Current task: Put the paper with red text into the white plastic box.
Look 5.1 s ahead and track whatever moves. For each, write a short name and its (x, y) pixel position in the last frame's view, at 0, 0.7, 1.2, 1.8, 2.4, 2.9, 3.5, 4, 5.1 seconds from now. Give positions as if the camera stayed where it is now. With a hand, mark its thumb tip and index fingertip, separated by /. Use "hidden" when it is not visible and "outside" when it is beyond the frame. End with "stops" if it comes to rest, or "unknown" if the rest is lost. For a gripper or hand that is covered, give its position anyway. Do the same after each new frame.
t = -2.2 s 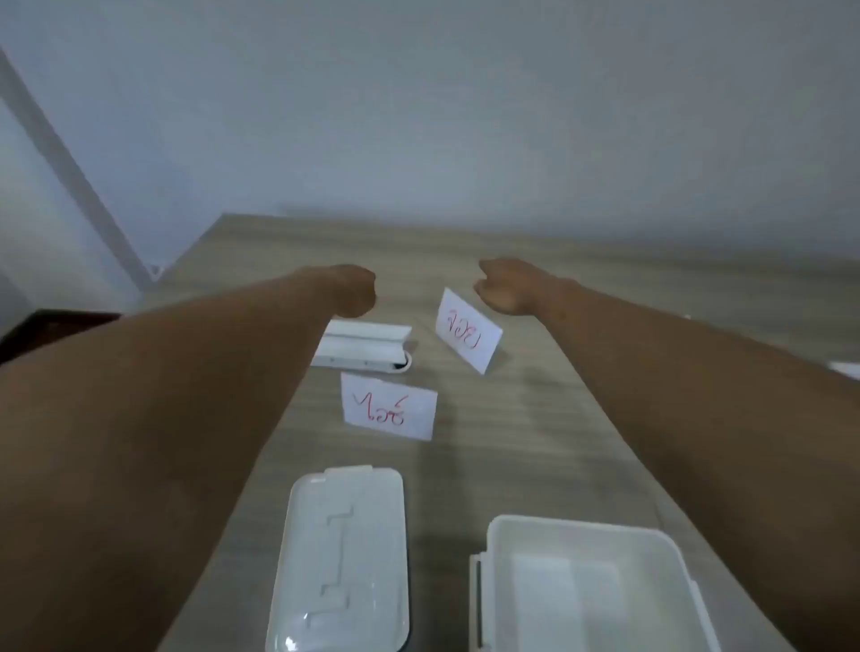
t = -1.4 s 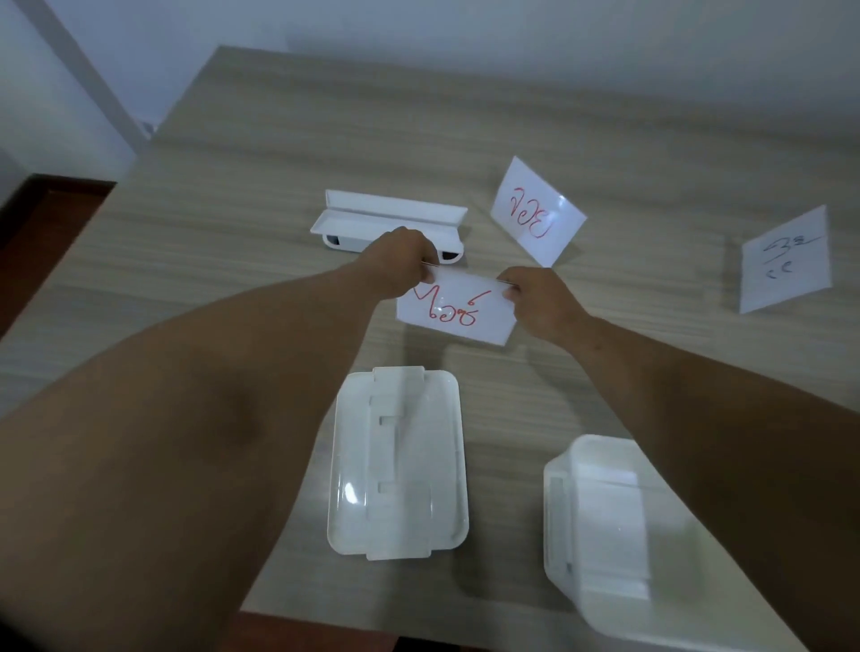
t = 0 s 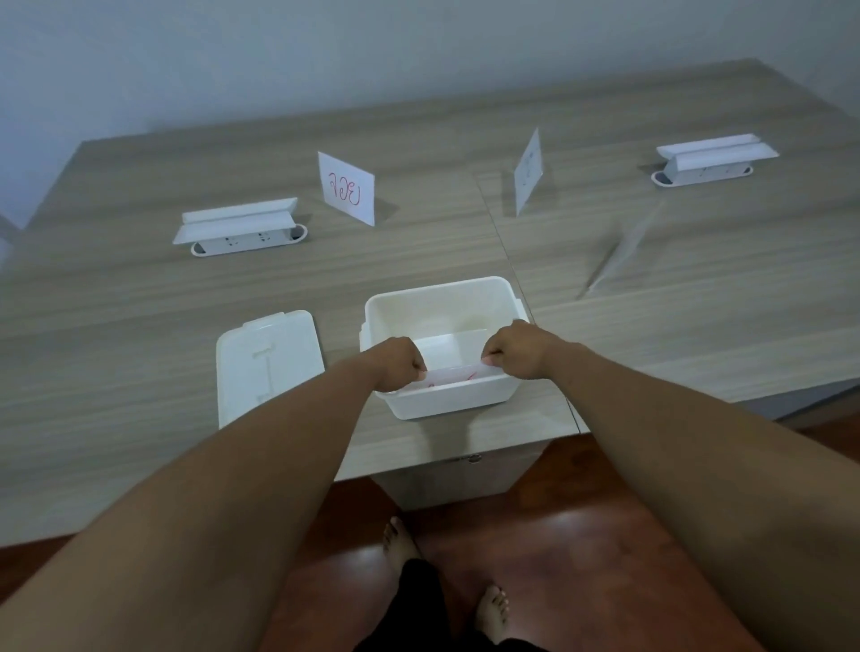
white paper card with red text มิ้น: (622, 251) (622, 251) (625, 247) (594, 196) (502, 203) (449, 357) (453, 375) stops
white paper card with red text จอย: (347, 188) (347, 188) (347, 188) (347, 188) (347, 188) (347, 188) (347, 188) (347, 188) (351, 170)
left hand: (420, 374)/(422, 375) (486, 218)/(478, 227) (576, 236)/(566, 244) (600, 185)/(582, 183) (483, 180)/(478, 145) (401, 341)/(404, 333) (411, 302)/(403, 312) (338, 210)/(340, 201) (325, 160)/(327, 156)
right hand: (489, 355)/(488, 365) (595, 237)/(590, 239) (641, 232)/(655, 241) (640, 195)/(630, 192) (550, 213)/(542, 200) (478, 332)/(470, 326) (461, 301)/(463, 308) (425, 195)/(421, 207) (374, 148)/(375, 146)

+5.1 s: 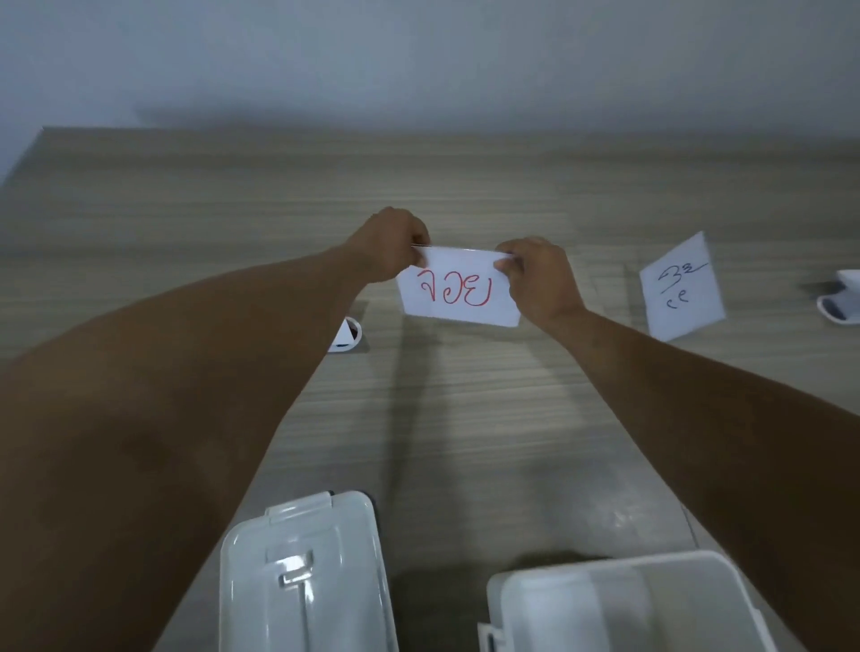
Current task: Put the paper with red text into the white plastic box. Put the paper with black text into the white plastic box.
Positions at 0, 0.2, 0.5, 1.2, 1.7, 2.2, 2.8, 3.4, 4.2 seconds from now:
white paper card with red text จอย: (458, 286) (502, 325) (620, 494) outside outside stops
white paper card with black text: (681, 288) (681, 288) (681, 288) (681, 288) (681, 288) (681, 288) (690, 286) (659, 305) (658, 620)
left hand: (419, 265)/(419, 254) (453, 298)/(448, 283) (574, 428)/(558, 413) outside outside (726, 419)/(672, 378) (681, 321)/(640, 303) (689, 275)/(665, 213) outside/(644, 613)
right hand: (504, 263)/(500, 254) (556, 287)/(548, 266) (697, 420)/(680, 403) outside outside outside/(855, 423) (723, 299)/(726, 316) (745, 321)/(736, 333) (798, 629)/(769, 598)

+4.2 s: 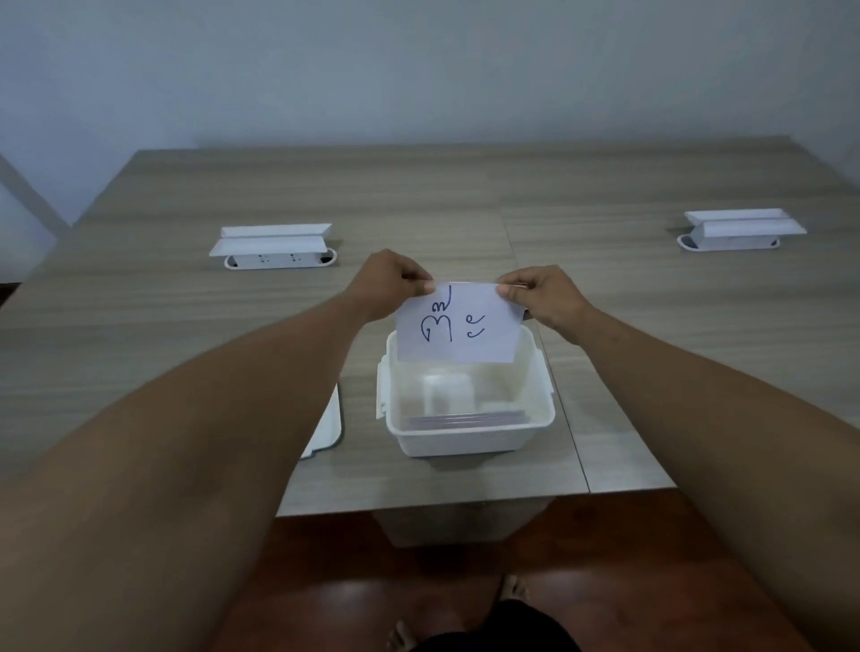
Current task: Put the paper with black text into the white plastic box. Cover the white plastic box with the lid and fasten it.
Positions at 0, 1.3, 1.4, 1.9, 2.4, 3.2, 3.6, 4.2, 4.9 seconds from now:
white paper card with black text: (457, 323) (466, 416) (466, 416) (466, 416) (466, 416) (466, 416) (466, 416) hidden hidden
white plastic box lid: (324, 423) (324, 423) (324, 423) (273, 391) (268, 330) (440, 261) (471, 321) (468, 377) (462, 366)
left hand: (430, 290)/(428, 286) (298, 316)/(299, 325) (267, 326)/(267, 335) (225, 401)/(226, 408) (213, 350)/(220, 350) (389, 275)/(382, 278) (406, 313)/(404, 307) (405, 360)/(378, 377) (388, 343)/(375, 369)
right hand: (500, 291)/(496, 288) (379, 311)/(377, 305) (352, 318)/(355, 307) (330, 374)/(325, 377) (322, 316)/(324, 319) (513, 230)/(509, 265) (548, 302)/(544, 314) (536, 362)/(540, 373) (530, 342)/(527, 361)

